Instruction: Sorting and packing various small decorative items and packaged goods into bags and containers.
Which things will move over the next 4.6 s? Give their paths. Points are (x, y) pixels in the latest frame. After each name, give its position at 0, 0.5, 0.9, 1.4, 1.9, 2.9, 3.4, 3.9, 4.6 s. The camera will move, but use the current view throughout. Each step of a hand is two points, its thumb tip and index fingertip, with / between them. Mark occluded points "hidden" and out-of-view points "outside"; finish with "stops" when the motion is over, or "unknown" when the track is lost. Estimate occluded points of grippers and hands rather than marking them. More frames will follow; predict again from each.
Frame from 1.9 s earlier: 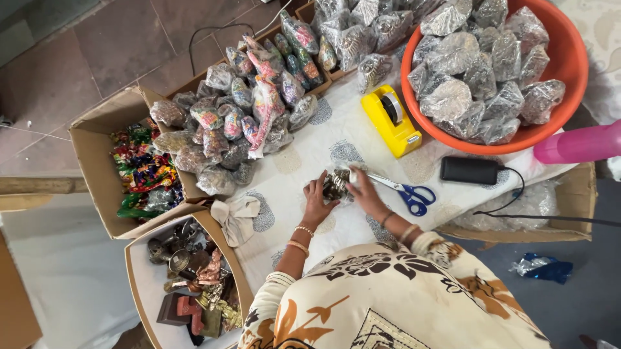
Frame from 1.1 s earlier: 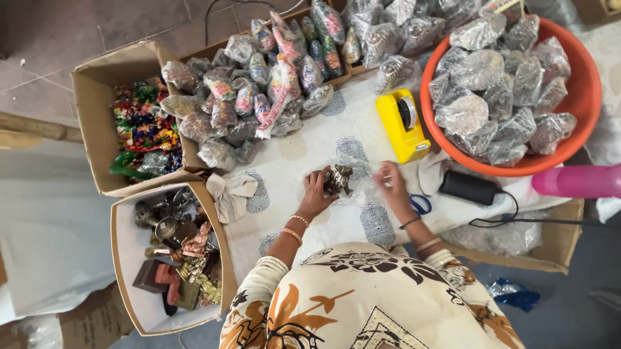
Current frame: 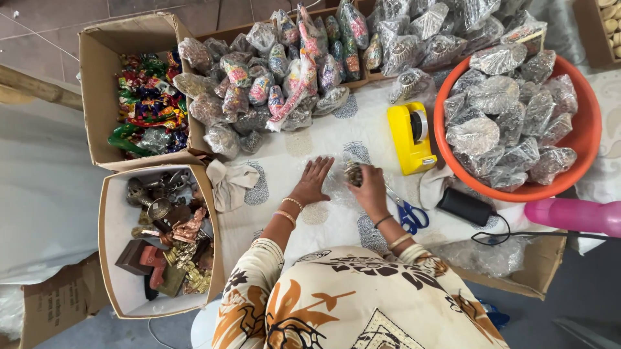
small metallic figurine: (354, 174) (342, 178) (342, 178) (342, 178) (342, 178) (332, 179) (338, 180) stops
clear plastic wrapping sheet: (340, 182) (340, 182) (340, 182) (342, 182) (335, 180) (326, 186) (341, 185) (344, 184) (344, 177)
blue-handled scissors: (403, 207) (403, 207) (428, 217) (419, 204) stops
left hand: (329, 201)/(332, 158) (327, 198)/(329, 165) (322, 206)/(323, 171) (327, 208)/(329, 195) (318, 198)/(318, 185) (319, 214)/(332, 203) (322, 215)/(331, 204) (323, 217)/(318, 186) (324, 217)/(319, 183)
right hand: (346, 183)/(361, 166) (362, 190)/(370, 179) (408, 197)/(412, 187) (367, 194)/(369, 177) (362, 195)/(367, 180) (333, 197)/(338, 160) (368, 167)/(369, 151) (368, 152)/(370, 151) (364, 145)/(365, 145)

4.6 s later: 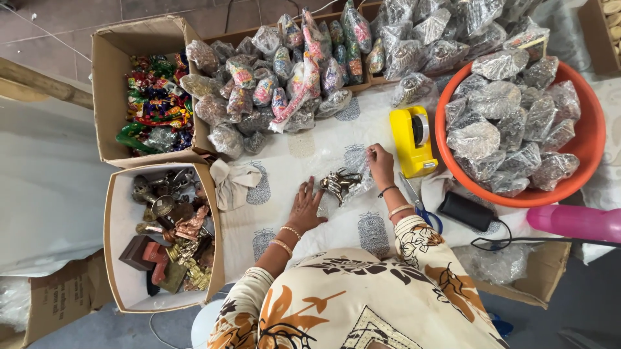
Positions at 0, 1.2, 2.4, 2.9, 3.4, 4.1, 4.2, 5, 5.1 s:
left hand: (326, 222)/(322, 188) (319, 207)/(317, 191) (333, 177)/(334, 171) (339, 198)/(343, 194) (339, 194)/(351, 184) (342, 194)/(352, 184) stops
right hand: (367, 151)/(368, 151) (358, 201)/(363, 177) (344, 200)/(354, 170) (353, 199)/(355, 175) (361, 182)/(363, 172) (360, 182)/(359, 177) (362, 181)/(359, 175) (365, 177)/(360, 167) (367, 186)/(359, 173)

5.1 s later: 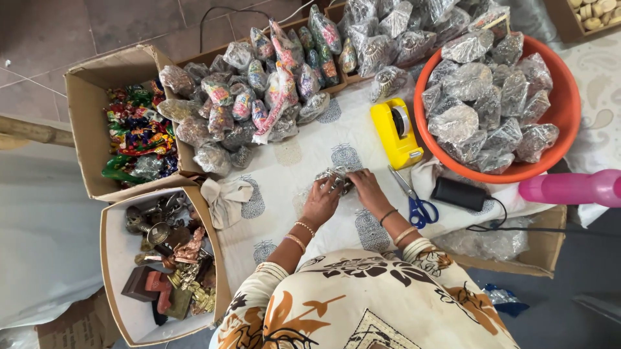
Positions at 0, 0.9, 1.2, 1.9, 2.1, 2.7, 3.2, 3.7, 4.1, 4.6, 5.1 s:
clear plastic wrapping sheet: (336, 180) (342, 184) (331, 181) (329, 181) (330, 184) (327, 191) (324, 190) (330, 187) (336, 189) stops
left hand: (337, 197)/(342, 185) (335, 197)/(340, 185) (334, 198)/(336, 190) (335, 199)/(334, 193) (324, 197)/(324, 191) (316, 192)/(313, 191) (306, 195)/(309, 185) (319, 200)/(328, 196) (332, 194)/(340, 181) (335, 191)/(336, 179) (336, 185)/(338, 176)
right hand: (358, 185)/(348, 173) (364, 193)/(360, 183) (344, 182)/(340, 177) (340, 195)/(336, 184) (339, 195)/(336, 186) (341, 195)/(336, 187) (342, 195)/(337, 186) (343, 194)/(337, 186) (341, 193)/(337, 183) (339, 191)/(340, 186) (332, 199)/(339, 186)

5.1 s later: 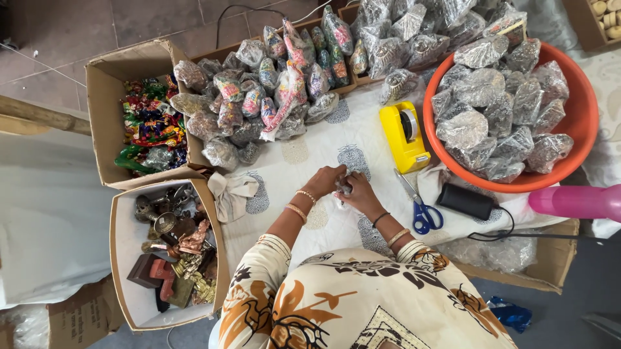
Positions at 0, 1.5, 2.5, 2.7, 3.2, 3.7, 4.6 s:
right hand: (335, 196)/(343, 183) (344, 188)/(343, 179) (344, 194)/(343, 190) (344, 198)/(344, 192) (341, 205)/(342, 184) (343, 201)/(347, 191) (345, 188)/(344, 180)

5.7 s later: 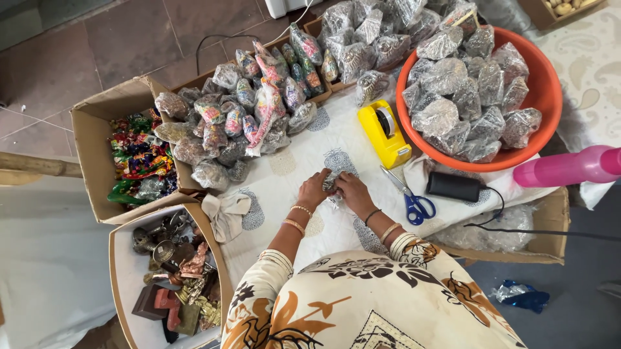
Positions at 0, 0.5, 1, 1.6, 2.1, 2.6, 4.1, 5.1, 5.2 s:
left hand: (334, 194)/(330, 171) (324, 186)/(322, 170) (327, 192)/(324, 171) (328, 192)/(326, 173) (325, 192)/(326, 165) stops
right hand: (339, 191)/(338, 187) (331, 196)/(337, 185) (333, 194)/(337, 187) (334, 189)/(335, 184) (331, 187)/(334, 172) (331, 183)/(333, 174) (396, 142)/(400, 142) (399, 154)/(405, 153) (399, 157)/(403, 157)

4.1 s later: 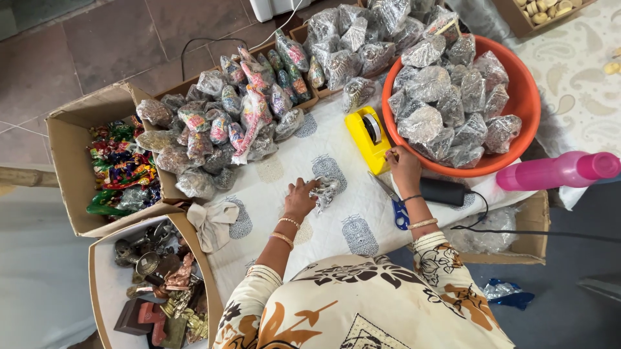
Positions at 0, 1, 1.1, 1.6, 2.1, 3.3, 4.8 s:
strip of clear tape: hidden (390, 160) (388, 165) (338, 192) (317, 190) (322, 189) hidden
right hand: (387, 153)/(391, 153) (389, 163)/(395, 162) (390, 166)/(394, 166) (342, 197)/(341, 195) (321, 197)/(322, 193) (327, 195)/(328, 181) (379, 176)/(381, 166)

